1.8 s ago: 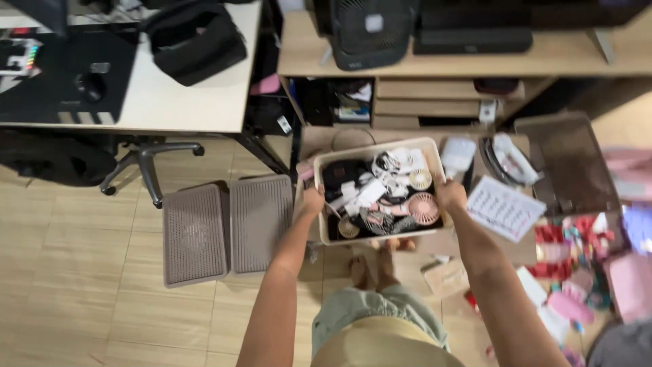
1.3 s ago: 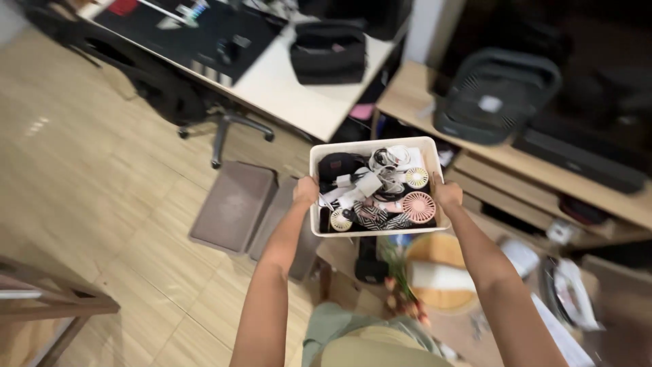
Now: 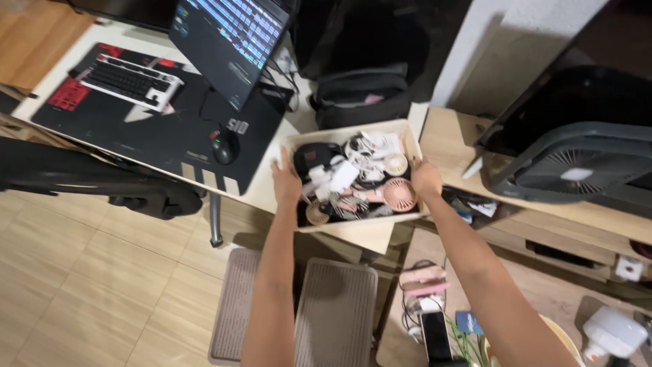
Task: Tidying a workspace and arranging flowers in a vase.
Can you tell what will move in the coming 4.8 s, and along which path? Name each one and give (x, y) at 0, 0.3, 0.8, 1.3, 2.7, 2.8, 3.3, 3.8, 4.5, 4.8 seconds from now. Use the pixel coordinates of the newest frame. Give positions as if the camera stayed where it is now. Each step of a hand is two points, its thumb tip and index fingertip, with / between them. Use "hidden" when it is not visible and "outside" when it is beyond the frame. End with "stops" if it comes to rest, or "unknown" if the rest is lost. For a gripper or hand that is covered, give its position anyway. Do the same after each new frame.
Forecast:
cream plastic storage basket: (354, 175) (344, 153) (320, 146) stops
white charger with dark cable: (428, 305) (428, 305) (428, 305) (440, 261) (570, 301) (606, 353) outside outside outside outside
left hand: (292, 165)/(282, 146) (354, 157)/(342, 136) (413, 269)/(409, 266) (401, 257)/(388, 245) (479, 212)/(478, 224) (492, 205)/(492, 216) (485, 219)/(479, 200) (466, 232)/(449, 243) (494, 247)/(491, 254) (488, 266)/(483, 294)
right hand: (415, 158)/(420, 162) (433, 163)/(441, 155) (444, 275)/(443, 274) (416, 261)/(413, 261) (484, 231)/(494, 226) (460, 250)/(472, 228) (512, 242)/(522, 214) outside (522, 276)/(493, 286) (525, 247)/(493, 279)

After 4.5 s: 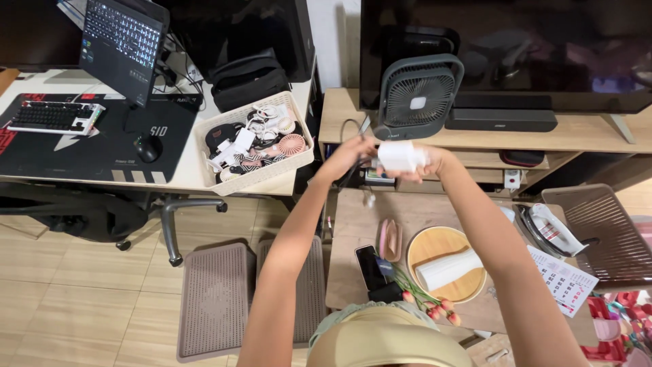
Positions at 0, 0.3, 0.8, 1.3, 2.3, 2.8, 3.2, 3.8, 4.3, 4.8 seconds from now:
white charger with dark cable: (397, 156) (387, 136) (334, 140) (315, 127) (316, 122) (318, 147) (299, 147) (248, 112) (263, 131) (295, 101)
left hand: (372, 137)/(375, 147) (365, 142)/(369, 165) (328, 123)/(321, 136) (310, 124)/(309, 130) (308, 106)/(305, 119) (333, 149)/(334, 163) (325, 161)/(324, 165) (281, 151)/(269, 137) (281, 156)/(278, 159) (301, 145)/(296, 141)
right hand: (393, 150)/(382, 169) (391, 132)/(377, 160) (340, 175)/(370, 145) (379, 182)/(374, 186) (348, 177)/(347, 178) (344, 153)/(352, 161) (303, 154)/(315, 161) (267, 125)/(270, 130) (280, 155)/(292, 141) (306, 147)/(308, 127)

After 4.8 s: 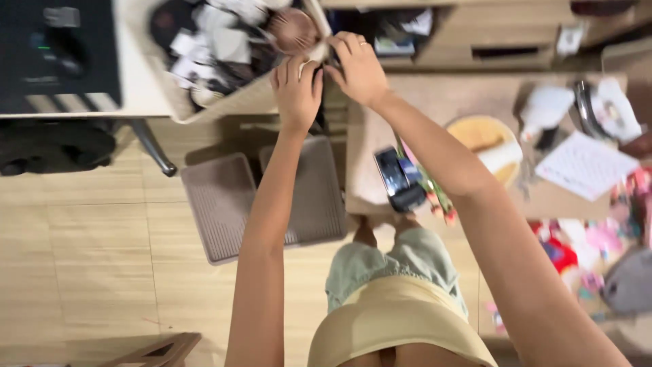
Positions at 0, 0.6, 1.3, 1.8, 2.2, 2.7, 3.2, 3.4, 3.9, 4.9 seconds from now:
smartphone in pink case: (391, 171) (383, 198) (389, 166) (416, 16) outside outside (340, 8) stops
pink glasses case: (434, 153) (434, 153) (434, 153) (434, 153) (434, 153) (434, 153) (434, 153) (425, 150) (399, 155) (410, 135)
left hand: (321, 71)/(313, 65) (378, 211)/(367, 205) (384, 171)/(378, 172) (381, 41)/(377, 27) (320, 30)/(306, 3) (347, 32)/(346, 9) (411, 133)/(411, 116) (402, 161)/(399, 141) (391, 164)/(394, 153) (417, 143)/(398, 141)
right hand: (327, 71)/(328, 36) (389, 216)/(388, 217) (388, 185)/(399, 173) (432, 31)/(424, 37) outside (361, 22)/(360, 15) (457, 124)/(464, 112) (429, 162)/(433, 151) (405, 171)/(407, 167) (399, 165)/(425, 145)

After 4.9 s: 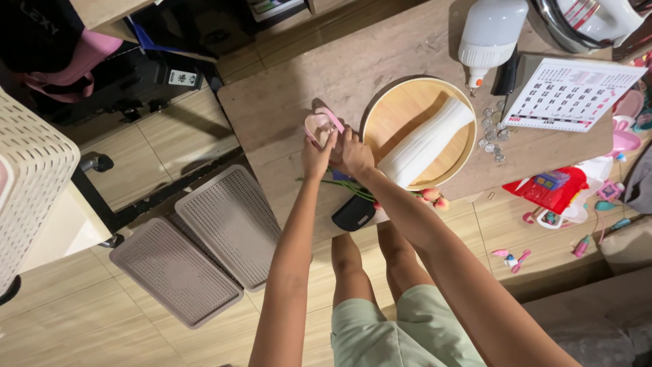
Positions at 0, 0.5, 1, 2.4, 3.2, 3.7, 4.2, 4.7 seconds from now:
cream plastic storage basket: (28, 183) (28, 183) (28, 183) (83, 183) (83, 113) (140, 123) (179, 144) (331, 101)
pink glasses case: (324, 126) (330, 129) (267, 139) (2, 290) outside stops
left hand: (335, 133)/(317, 133) (334, 139)/(323, 136) (278, 134)/(267, 131) (71, 238)/(64, 239) (38, 187)/(19, 184) (76, 191)/(64, 189) (84, 181)/(102, 182) (219, 111)/(227, 118)
right hand: (327, 164)/(350, 126) (335, 155)/(343, 147) (284, 141)/(288, 141) (111, 257)/(105, 256) (157, 58)/(167, 52) (195, 55)/(212, 53) (210, 92)/(259, 91) (431, 64)/(442, 81)

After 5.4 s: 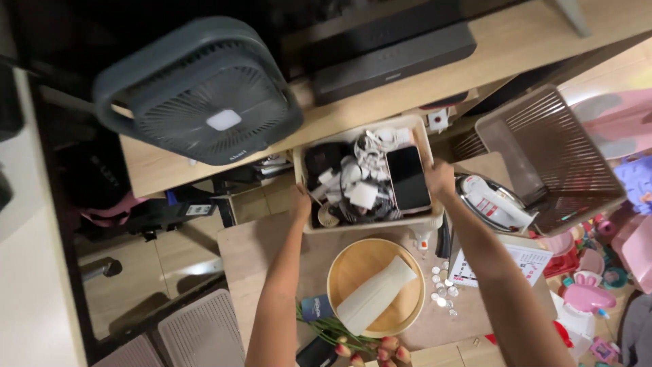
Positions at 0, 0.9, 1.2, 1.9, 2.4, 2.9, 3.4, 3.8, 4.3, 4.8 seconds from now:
cream plastic storage basket: (367, 174) (350, 149) (352, 148) (358, 146) (343, 136) (339, 134) (352, 134) (365, 135) (350, 134) (336, 138)
left hand: (301, 181)/(301, 188) (288, 158)/(282, 155) (297, 173)/(284, 169) (317, 154)/(302, 146) (309, 157)/(318, 160) (308, 154)/(315, 157) (326, 163)/(339, 165) (319, 143)/(310, 149) (315, 151)/(321, 154) (309, 149)/(310, 147)
right hand: (427, 156)/(429, 166) (401, 125)/(407, 131) (410, 120)/(413, 131) (359, 162)/(356, 162) (375, 136)/(379, 132) (373, 131)/(374, 126) (341, 155)/(341, 154) (380, 156)/(384, 153) (386, 159)/(395, 156) (368, 132)/(376, 125)

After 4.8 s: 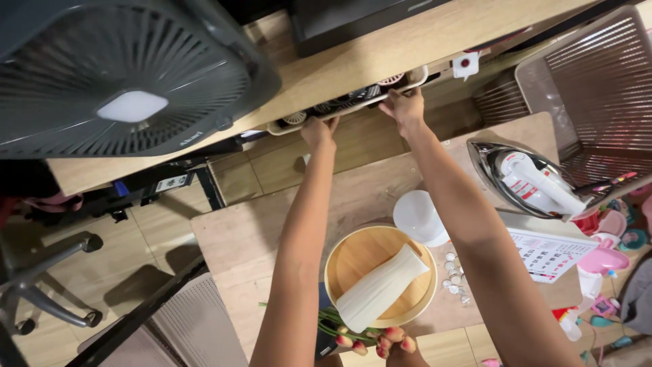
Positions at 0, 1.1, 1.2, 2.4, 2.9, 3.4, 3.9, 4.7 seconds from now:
cream plastic storage basket: (348, 102) (400, 103) stops
white clothes iron: (530, 181) (530, 181) (530, 181) (530, 181) (542, 188) (553, 196) (530, 138) (481, 110)
large white light bulb: (421, 217) (421, 217) (421, 217) (473, 210) (477, 235) stops
left hand: (314, 115)/(314, 110) (391, 173)/(386, 148) (394, 187)/(387, 160) (460, 210)/(456, 192) (497, 195)/(484, 181) (511, 200)/(507, 200) (512, 120)/(492, 115) (472, 96)/(450, 90)
right hand: (391, 92)/(400, 82) (477, 182)/(483, 169) (488, 201)/(500, 188) (528, 214)/(544, 195) (555, 210)/(582, 175) (566, 214)/(586, 193) (524, 149)/(539, 119) (474, 105)/(484, 100)

